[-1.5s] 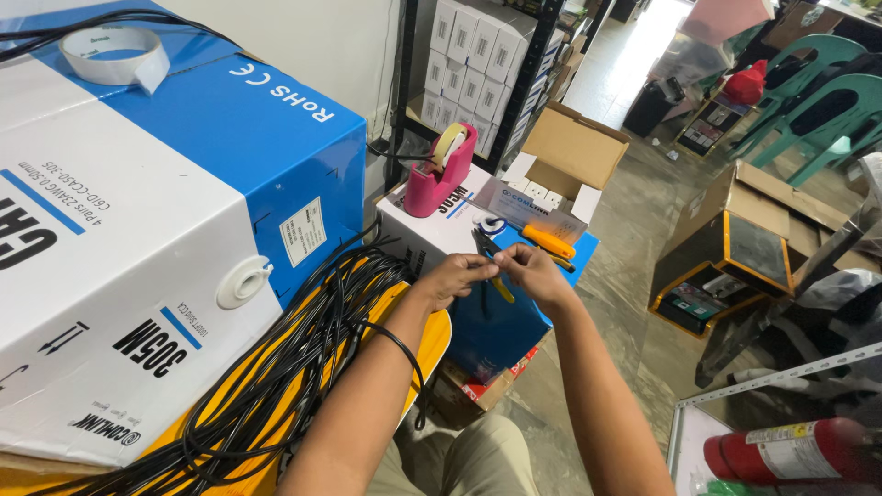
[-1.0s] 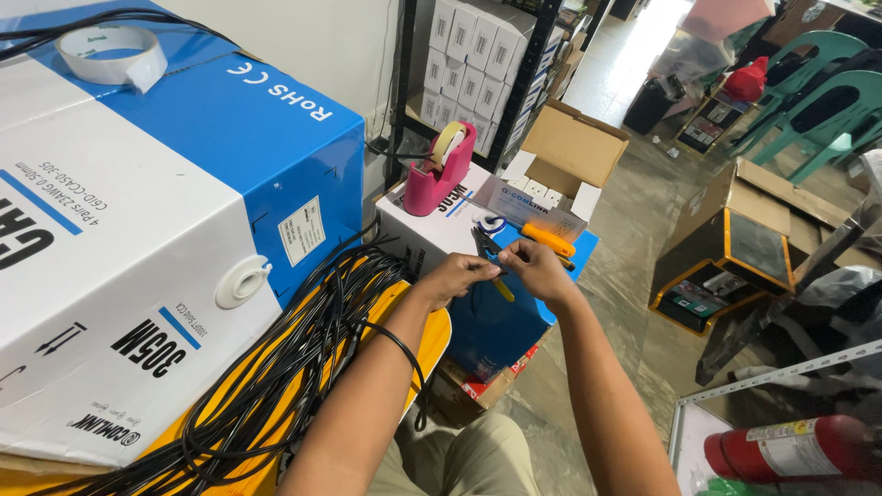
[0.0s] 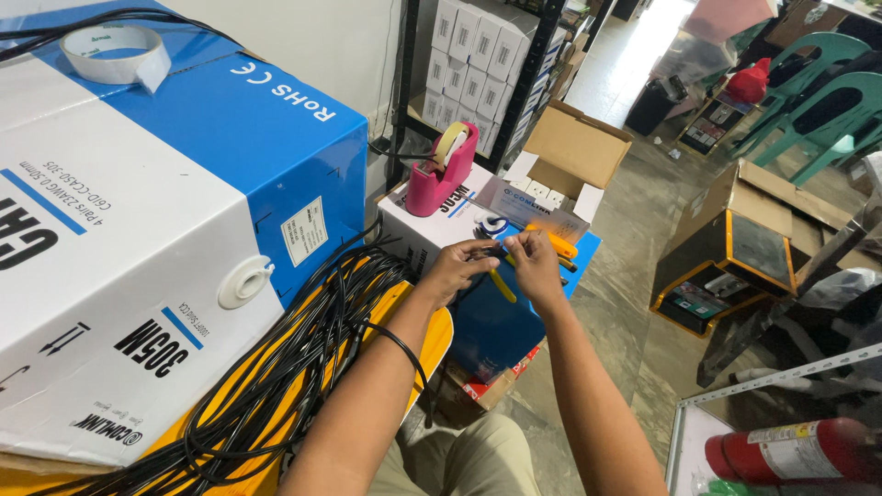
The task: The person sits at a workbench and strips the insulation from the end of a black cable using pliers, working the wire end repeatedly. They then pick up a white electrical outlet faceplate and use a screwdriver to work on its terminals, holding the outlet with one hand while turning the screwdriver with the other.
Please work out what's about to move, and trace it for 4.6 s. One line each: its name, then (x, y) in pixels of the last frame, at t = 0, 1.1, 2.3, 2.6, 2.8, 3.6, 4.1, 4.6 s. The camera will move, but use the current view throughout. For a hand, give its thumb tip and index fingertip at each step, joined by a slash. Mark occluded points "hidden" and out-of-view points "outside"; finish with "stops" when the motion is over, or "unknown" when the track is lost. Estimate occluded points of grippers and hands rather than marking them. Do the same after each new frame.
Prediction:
short black cable piece: (451, 338) (452, 326) (450, 311) (459, 255) (468, 248) (546, 242) (591, 234) (673, 221)
left hand: (493, 264)/(496, 249) (483, 250)/(487, 250) (486, 251)/(486, 252) (470, 256)/(476, 247) (469, 257)/(473, 247) (473, 254)/(478, 246) (479, 263)/(484, 248) (467, 242)/(482, 232)
right hand: (507, 239)/(511, 247) (499, 258)/(507, 242) (488, 248)/(500, 247) (469, 255)/(478, 254) (484, 248)/(486, 249) (646, 227)/(638, 227) (701, 217)/(697, 217) (753, 227)/(748, 231)

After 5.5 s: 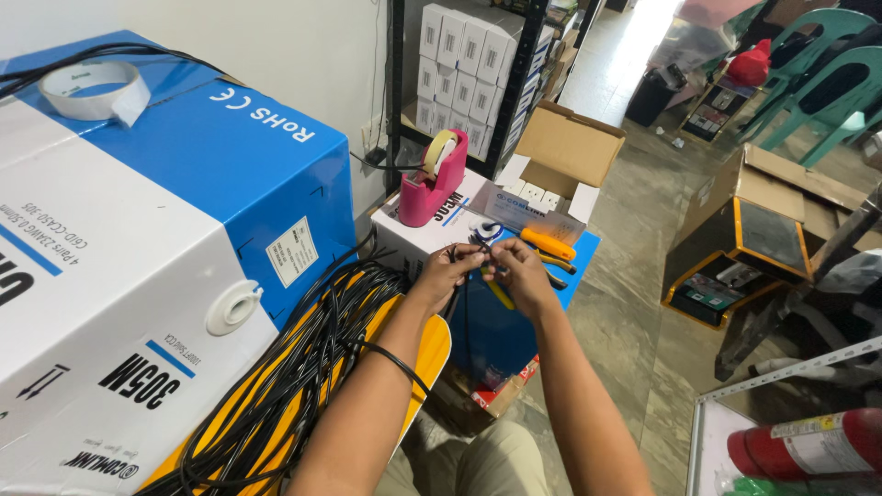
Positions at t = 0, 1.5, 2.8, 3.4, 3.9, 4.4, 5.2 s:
short black cable piece: (466, 317) (452, 316) (457, 328) (456, 343) (455, 327) (455, 327) (460, 340)

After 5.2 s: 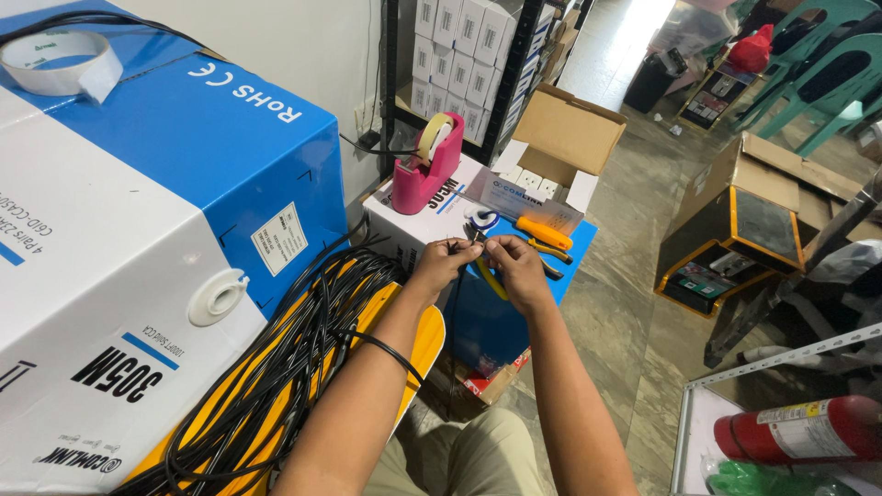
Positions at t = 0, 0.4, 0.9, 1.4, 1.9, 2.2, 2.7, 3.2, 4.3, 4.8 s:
left hand: (478, 250)/(475, 251) (478, 250)/(478, 251) (479, 251)/(473, 254) (479, 251)/(473, 255) (480, 254)/(476, 255) (479, 251)/(480, 251) (476, 249)/(476, 250) (461, 242)/(459, 246) (467, 233)/(466, 236) (472, 236)/(474, 242)
right hand: (490, 246)/(487, 246) (491, 246)/(489, 246) (489, 247)/(488, 246) (490, 248)/(488, 248) (492, 248)/(492, 249) (492, 248)/(494, 250) (488, 247)/(489, 251) (471, 251)/(474, 246) (481, 233)/(482, 237) (478, 240)/(485, 242)

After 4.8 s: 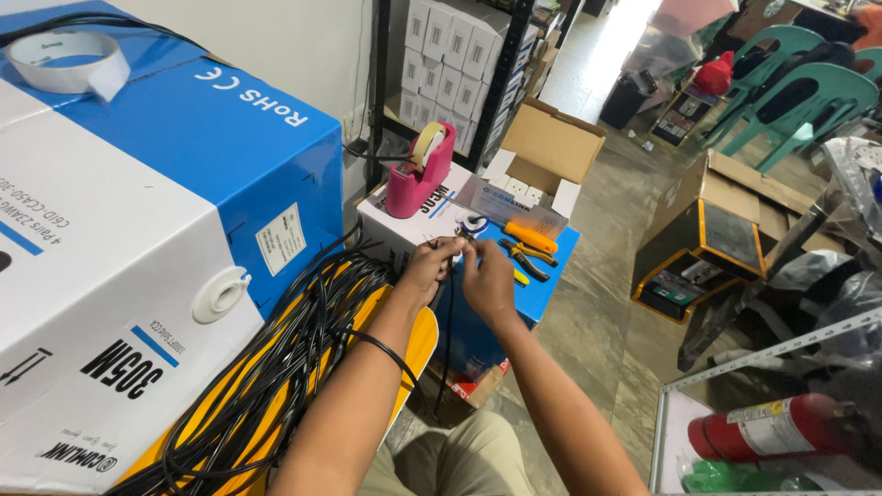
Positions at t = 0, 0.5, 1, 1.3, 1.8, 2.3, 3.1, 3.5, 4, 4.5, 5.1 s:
left hand: (459, 243)/(461, 249) (463, 247)/(457, 255) (465, 252)/(458, 258) (470, 258)/(460, 265) (473, 262)/(472, 268) (473, 264)/(472, 266) (478, 266)/(476, 270) (473, 259)/(474, 264) (476, 259)/(476, 258) (472, 253)/(477, 251) (467, 250)/(470, 243)
right hand: (466, 246)/(472, 248) (466, 256)/(476, 256) (480, 265)/(477, 251) (486, 272)/(484, 264) (486, 284)/(486, 269) (499, 273)/(498, 258) (489, 271)/(488, 263) (491, 276)/(488, 263) (501, 251)/(498, 272) (487, 257)/(486, 261) (477, 247)/(476, 240)

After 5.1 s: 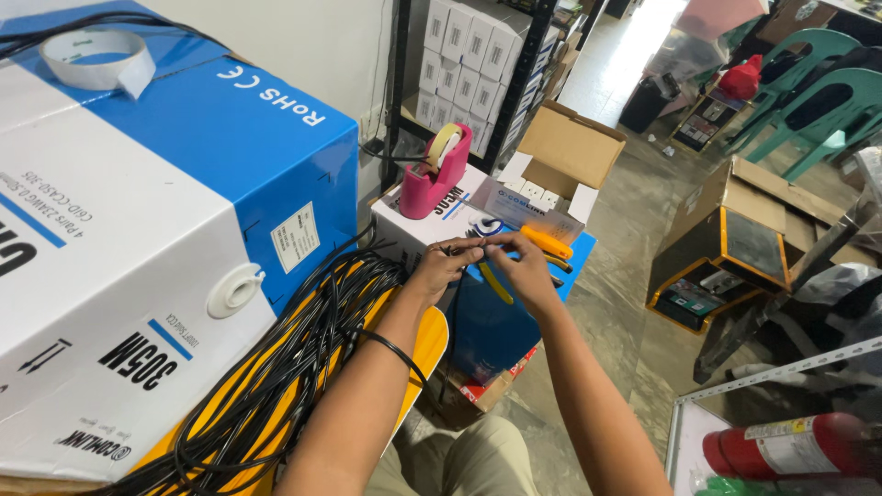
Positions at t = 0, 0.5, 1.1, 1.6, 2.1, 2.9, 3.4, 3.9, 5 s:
left hand: (480, 253)/(483, 245) (478, 258)/(480, 251) (475, 263)/(479, 258) (474, 261)/(478, 255) (477, 262)/(479, 256) (473, 260)/(476, 256) (475, 256)/(478, 253) (476, 263)/(480, 265) (475, 258)/(477, 257)
right hand: (490, 249)/(490, 243) (485, 251)/(484, 246) (488, 250)/(484, 253) (486, 254)/(484, 250) (487, 254)/(487, 254) (488, 253)/(488, 254) (487, 256)/(489, 258) (492, 252)/(488, 253) (484, 257)/(483, 265)

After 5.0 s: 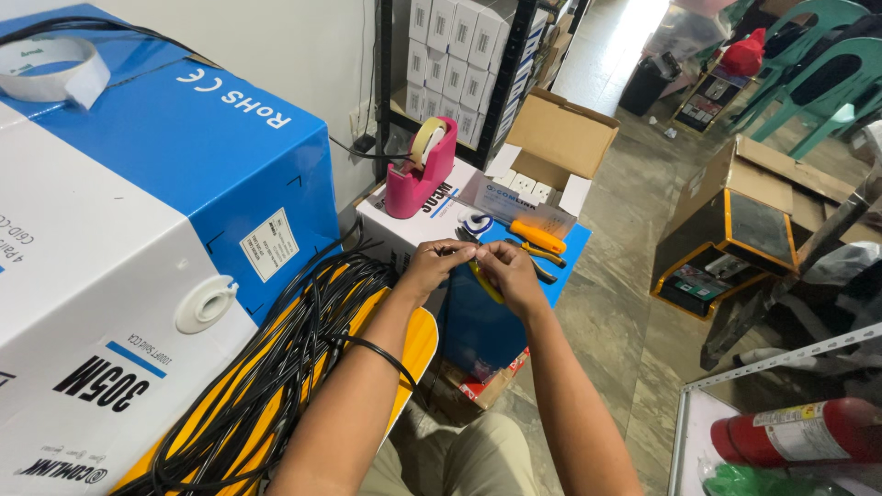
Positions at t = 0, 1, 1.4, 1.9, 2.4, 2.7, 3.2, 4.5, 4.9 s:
short black cable piece: (444, 320) (457, 326) (459, 323) (464, 326) (460, 326) (463, 328) (447, 312) (447, 310) (463, 340)
left hand: (470, 253)/(472, 252) (470, 246)/(474, 248) (468, 244)/(472, 247) (471, 243)/(476, 245) (473, 243)/(476, 247) (473, 249)/(474, 255) (489, 270)/(490, 266) (485, 260)/(482, 262) (478, 259)/(479, 261)
right hand: (480, 252)/(479, 260) (483, 250)/(479, 256) (478, 253)/(483, 245) (489, 249)/(491, 243) (486, 250)/(484, 261) (487, 250)/(486, 246) (494, 261)/(500, 274) (491, 250)/(498, 259) (495, 254)/(489, 252)

